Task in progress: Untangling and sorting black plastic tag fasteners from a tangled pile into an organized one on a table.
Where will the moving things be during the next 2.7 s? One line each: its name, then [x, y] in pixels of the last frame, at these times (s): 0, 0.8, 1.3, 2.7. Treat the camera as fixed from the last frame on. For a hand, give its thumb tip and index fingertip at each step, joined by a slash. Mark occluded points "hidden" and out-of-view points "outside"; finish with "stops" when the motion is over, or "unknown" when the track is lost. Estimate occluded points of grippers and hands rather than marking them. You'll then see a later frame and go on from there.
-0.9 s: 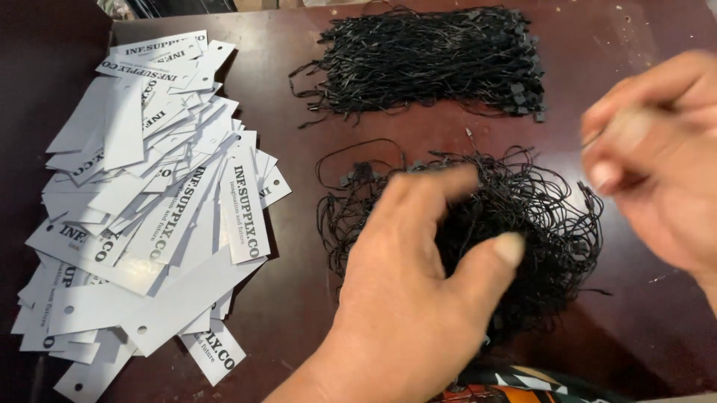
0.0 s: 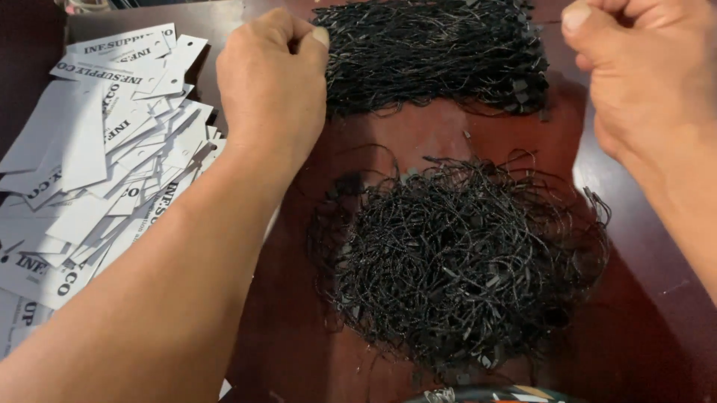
black plastic tag fastener: [446, 31] [438, 65] hidden hidden
left hand: [314, 33]/[321, 60] [329, 75]/[335, 76] [352, 116]/[361, 117] [569, 382]/[535, 245]
right hand: [566, 14]/[577, 28] [544, 49]/[546, 47] [534, 236]/[532, 232] [521, 307]/[527, 319]

